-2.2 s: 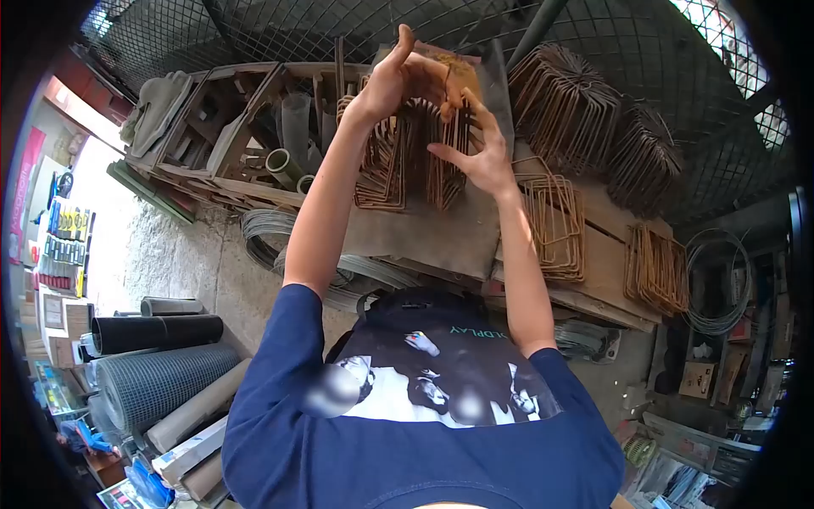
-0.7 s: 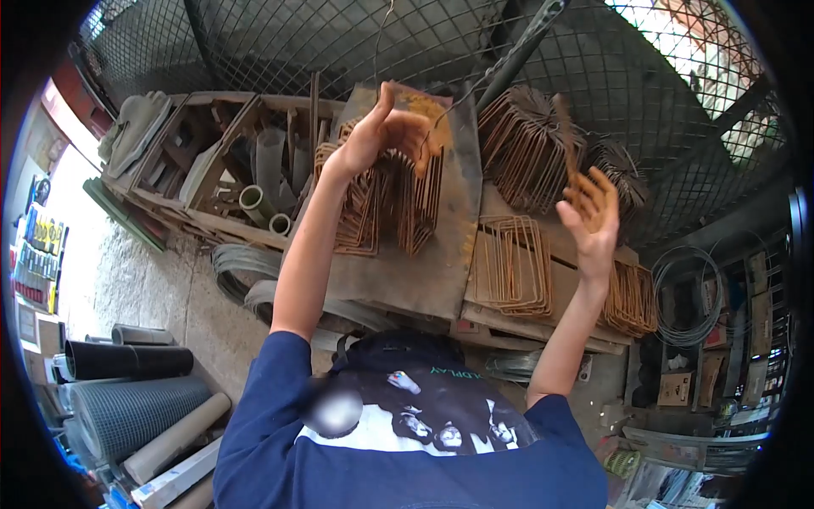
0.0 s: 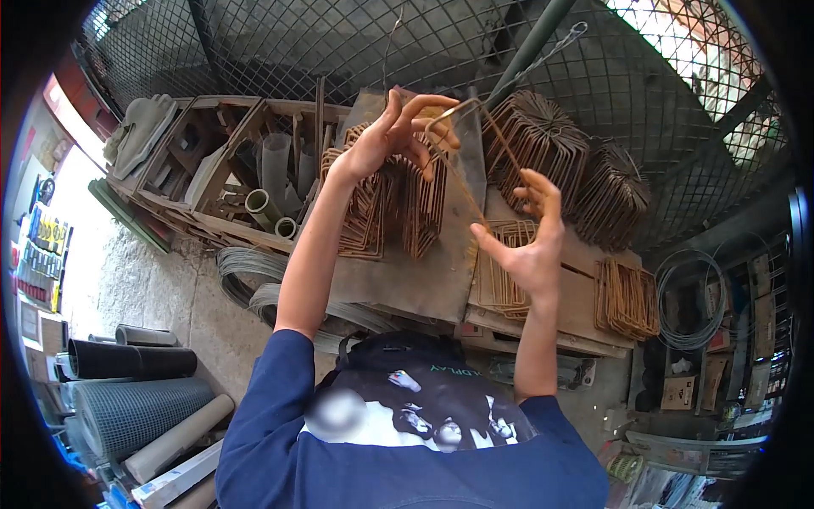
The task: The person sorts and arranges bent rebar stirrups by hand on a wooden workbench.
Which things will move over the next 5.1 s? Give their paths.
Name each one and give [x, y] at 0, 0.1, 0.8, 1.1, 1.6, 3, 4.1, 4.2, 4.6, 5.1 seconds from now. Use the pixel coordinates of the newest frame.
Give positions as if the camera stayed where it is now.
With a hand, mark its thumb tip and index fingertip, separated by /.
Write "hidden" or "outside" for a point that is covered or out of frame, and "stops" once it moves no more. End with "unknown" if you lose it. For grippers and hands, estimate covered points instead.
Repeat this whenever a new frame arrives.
twisted tie wire: [515, 76] [483, 86] [467, 89] [460, 113] [466, 92] [440, 88] [442, 90] [441, 91] [462, 91] [487, 76]
rusty rectangular rebar stirrup: [481, 178] [466, 196] [447, 223] [433, 214] hidden hidden hidden hidden hidden hidden
rusty rectangular rebar stirrup: hidden hidden hidden hidden hidden [512, 265] [467, 215] [467, 215] [517, 177] [538, 98]
left hand: [389, 86]/[455, 122] [393, 87]/[459, 125] [398, 91]/[430, 171] [401, 91]/[426, 174] [399, 90]/[427, 166] [401, 90]/[416, 169] [398, 88]/[419, 170] stops
right hand: [479, 232]/[527, 173] [462, 244]/[510, 194] [430, 253]/[480, 218] [420, 243]/[471, 201] [413, 196]/[429, 164] [525, 260]/[529, 258] [456, 234]/[488, 199] [458, 235]/[489, 201] [507, 196]/[543, 177] [530, 173]/[588, 100]

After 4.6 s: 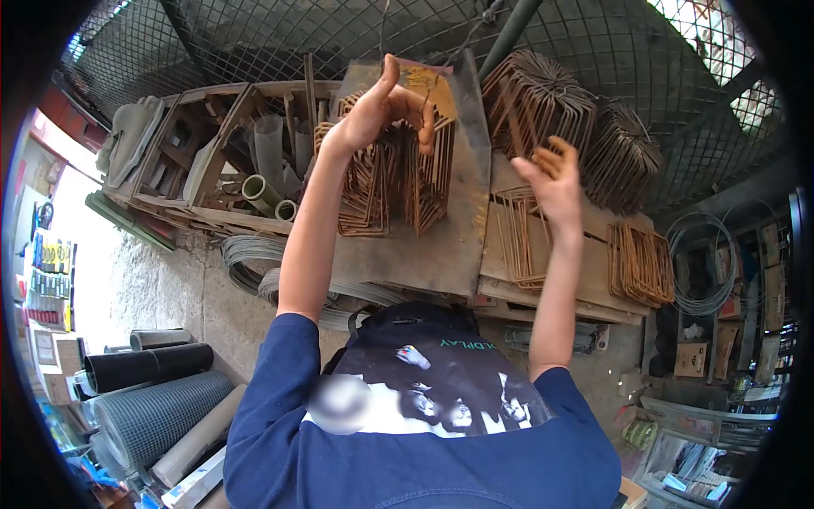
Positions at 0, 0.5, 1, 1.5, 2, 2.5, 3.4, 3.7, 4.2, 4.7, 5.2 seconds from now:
bundle of rusty rebar stirrups: [392, 172] [394, 167] [395, 172] [403, 174] [408, 166] [407, 154] [400, 179] [390, 187] [384, 188] [384, 166] [390, 158]
twisted tie wire: [458, 51] [484, 34] [504, 46] [523, 60] [527, 159] [448, 41] [480, 85] [467, 58] [474, 80] [516, 139] [516, 119]
rusty rectangular rebar stirrup: [524, 140] [547, 53] [462, 181] [439, 183] hidden hidden hidden hidden hidden hidden hidden
left hand: [386, 54]/[421, 139] [386, 55]/[421, 140] [387, 55]/[462, 86] [395, 54]/[436, 141] [349, 91]/[352, 147] [336, 3]/[340, 48] [403, 49]/[403, 102] [421, 75]/[415, 88] [420, 163]/[370, 84] [401, 174]/[309, 134] [386, 161]/[309, 133]
right hand: [515, 161]/[552, 140] [543, 137]/[602, 55] [456, 221]/[503, 173] [412, 217]/[462, 166] [442, 153]/[433, 165] [439, 28]/[431, 50] [423, 90]/[422, 100] [396, 72]/[411, 68] [408, 78]/[399, 101] [449, 113]/[431, 144] [427, 92]/[421, 124]

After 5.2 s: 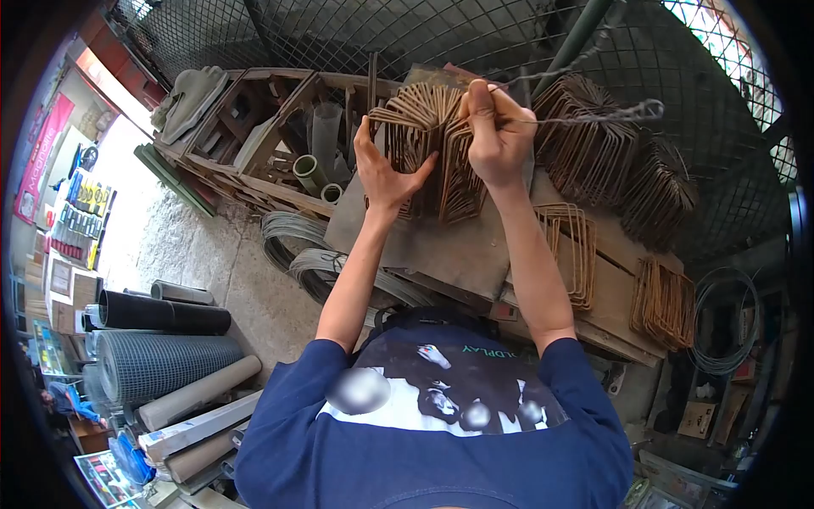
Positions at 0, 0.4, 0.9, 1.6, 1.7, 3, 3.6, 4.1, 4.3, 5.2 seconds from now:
bundle of rusty rebar stirrups: [435, 146] [432, 150] [433, 141] [446, 136] [447, 137] [444, 146] [442, 113] [437, 150] [435, 161] [427, 130]
twisted tie wire: [547, 120] [511, 71] [546, 46] [575, 98] [571, 89] outside outside outside [521, 11] hidden
left hand: [433, 154]/[366, 116] [439, 145]/[429, 98] [442, 131]/[433, 90] [454, 140]/[441, 109] [453, 141]/[434, 107] [453, 188]/[372, 125] [412, 145]/[328, 104] [395, 172]/[382, 131] [406, 169]/[386, 149] [379, 131]/[368, 123]
right hand: [472, 86]/[464, 115] [451, 86]/[452, 98] [515, 23]/[499, 64] [546, 66]/[528, 106] [537, 57]/[521, 99] outside/[483, 16] outside/[522, 6] outside/[487, 16] outside/[484, 43] outside/[469, 6]

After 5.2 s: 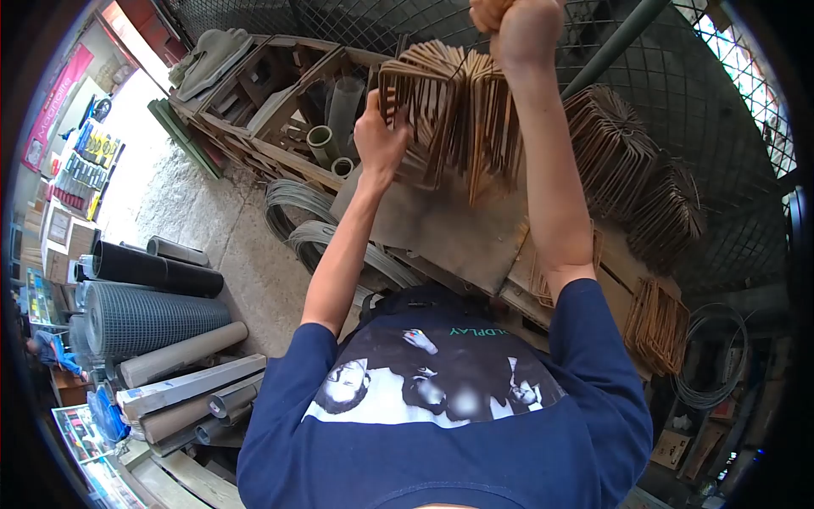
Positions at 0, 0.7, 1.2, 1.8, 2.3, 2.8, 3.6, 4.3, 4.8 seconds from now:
bundle of rusty rebar stirrups: [454, 112] [443, 133] [448, 134] [443, 134] [457, 144] [460, 138] [448, 135] [481, 137] [462, 143]
twisted tie wire: hidden [566, 52] [571, 70] [568, 84] [560, 64] [554, 49] [525, 90] [465, 46] [535, 75]
left hand: [403, 108]/[393, 98] [394, 138]/[391, 123] [442, 171]/[414, 132] [452, 165]/[434, 129] [486, 128]/[465, 80] [501, 113]/[503, 106] [496, 107]/[496, 106] stops
right hand: outside [518, 27]/[502, 70] [523, 40]/[506, 83] [521, 47]/[500, 94] [504, 12]/[494, 56] [531, 12]/[512, 46] [530, 259]/[575, 239] [576, 260]/[619, 240] [613, 271]/[608, 267]

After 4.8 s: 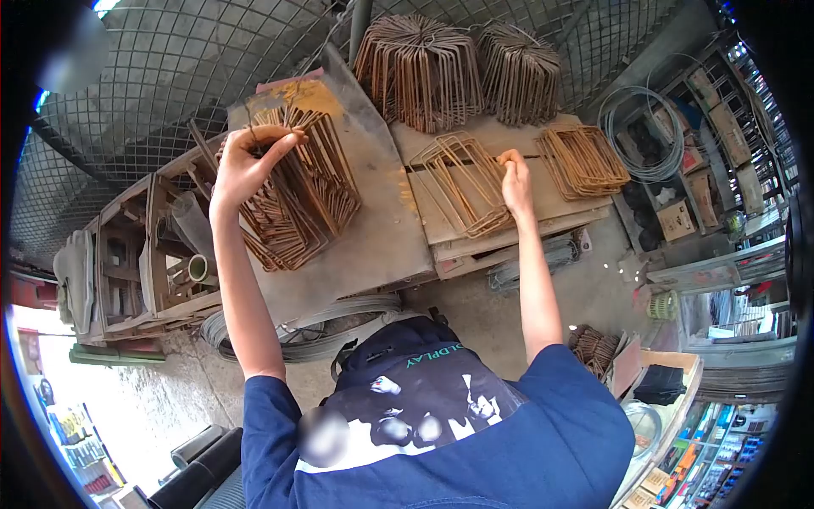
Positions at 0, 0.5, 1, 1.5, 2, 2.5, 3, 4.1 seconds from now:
bundle of rusty rebar stirrups: [295, 191] [289, 193] [278, 191] [281, 196] [285, 197] [296, 193] [310, 213] [276, 208]
twisted tie wire: [305, 76] [292, 87] [325, 63] [359, 48] [353, 66] [342, 64] hidden [276, 75]
rusty rectangular rebar stirrup: [483, 181] [478, 175] [511, 47] [362, 132] [342, 169] hidden hidden hidden
left hand: [294, 138]/[295, 135] [293, 134]/[296, 133] [294, 135]/[293, 133] [294, 138]/[294, 121] [283, 121]/[303, 137] [294, 121]/[303, 139] [267, 111]/[287, 143] [161, 93]/[196, 132]
right hand: [507, 161]/[500, 161] [467, 184]/[495, 150] [507, 103]/[538, 58] [371, 196]/[401, 119] [344, 207]/[376, 155] [351, 171]/[368, 136] [293, 100]/[286, 111] [264, 68]/[263, 91]

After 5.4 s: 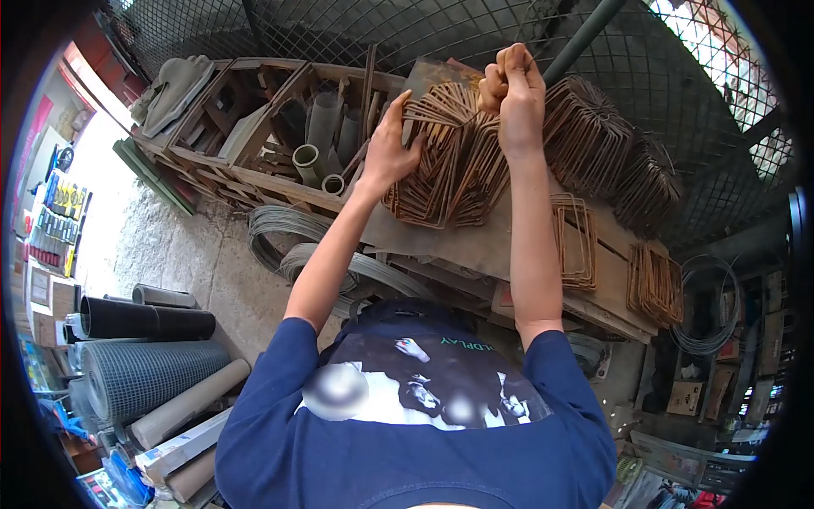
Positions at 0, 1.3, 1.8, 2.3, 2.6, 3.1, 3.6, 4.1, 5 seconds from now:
bundle of rusty rebar stirrups: [445, 155] [476, 164] [478, 120] [487, 121] [472, 122] [466, 122] [465, 123] [481, 120] [482, 121]
twisted tie wire: [532, 64] [565, 86] [536, 26] [529, 43] [528, 35] [526, 59] [544, 38] stops
left hand: [432, 137]/[414, 94] [504, 145]/[504, 107] [489, 138]/[425, 71] [499, 106]/[477, 45] [500, 96]/[498, 88] [509, 88]/[512, 83] [510, 56]/[516, 89] [506, 41]/[509, 84] [497, 55]/[497, 80]
right hand: [516, 49]/[504, 76] [556, 62]/[541, 93] [527, 2]/[514, 26] [527, 26]/[521, 48] [523, 15]/[516, 41] [555, 22]/[523, 32] [556, 20]/[527, 34] [565, 21]/[523, 22] [549, 20]/[524, 48]

